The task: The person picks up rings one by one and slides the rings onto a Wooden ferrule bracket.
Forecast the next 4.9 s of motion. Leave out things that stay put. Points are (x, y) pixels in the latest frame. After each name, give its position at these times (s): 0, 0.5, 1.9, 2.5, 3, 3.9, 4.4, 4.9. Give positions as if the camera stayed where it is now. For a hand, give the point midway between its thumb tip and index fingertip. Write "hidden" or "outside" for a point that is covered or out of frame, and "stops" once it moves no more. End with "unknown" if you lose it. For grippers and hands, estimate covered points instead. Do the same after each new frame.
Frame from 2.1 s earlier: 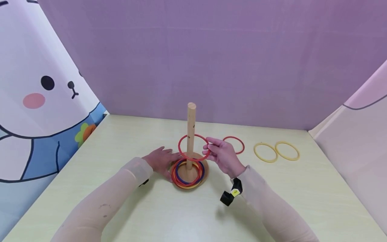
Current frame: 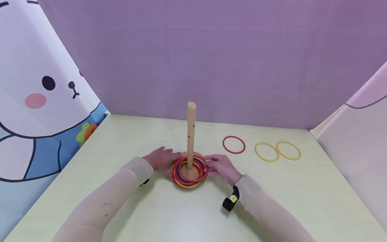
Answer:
yellow plastic ring: (267, 152) (267, 152) (255, 154) (254, 167) (254, 167) (253, 167) (252, 167) (249, 167)
right hand: (204, 161) (221, 156) (257, 166) (259, 165) (261, 164) (260, 164) stops

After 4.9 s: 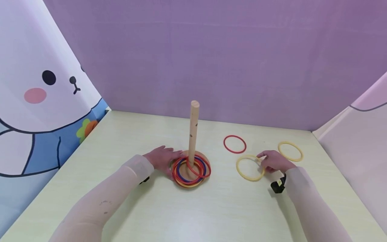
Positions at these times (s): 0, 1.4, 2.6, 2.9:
yellow plastic ring: (250, 168) (242, 159) (228, 128) hidden
right hand: (259, 164) (252, 152) (241, 120) unknown

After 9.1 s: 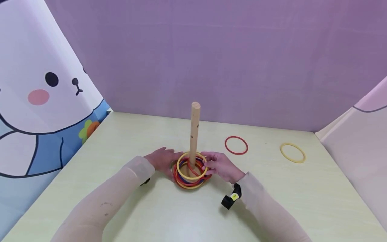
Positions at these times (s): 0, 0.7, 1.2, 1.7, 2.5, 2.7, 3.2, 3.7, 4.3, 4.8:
red plastic ring: (236, 145) (236, 145) (236, 145) (236, 145) (236, 145) (236, 145) (235, 149) (232, 159) stops
right hand: (201, 159) (204, 160) (221, 151) (232, 148) (235, 152) (235, 153) (236, 161) (237, 158) (238, 153) (239, 156)

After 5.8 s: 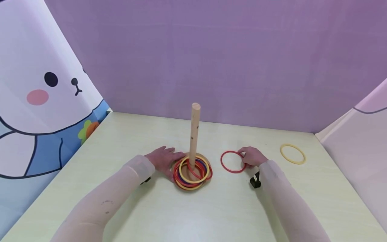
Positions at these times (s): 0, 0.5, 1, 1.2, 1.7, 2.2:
red plastic ring: (233, 162) (231, 161) (231, 155) (231, 152) (234, 133) hidden
right hand: (239, 159) (238, 157) (238, 152) (239, 148) (243, 131) unknown

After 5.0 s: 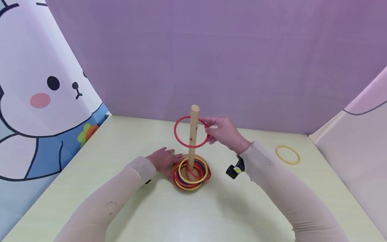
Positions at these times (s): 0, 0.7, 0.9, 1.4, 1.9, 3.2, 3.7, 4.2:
red plastic ring: (192, 132) (195, 141) (193, 144) (195, 157) (195, 164) (192, 169) stops
right hand: (200, 125) (205, 136) (203, 139) (204, 151) (204, 158) (235, 153) (267, 151) (280, 157)

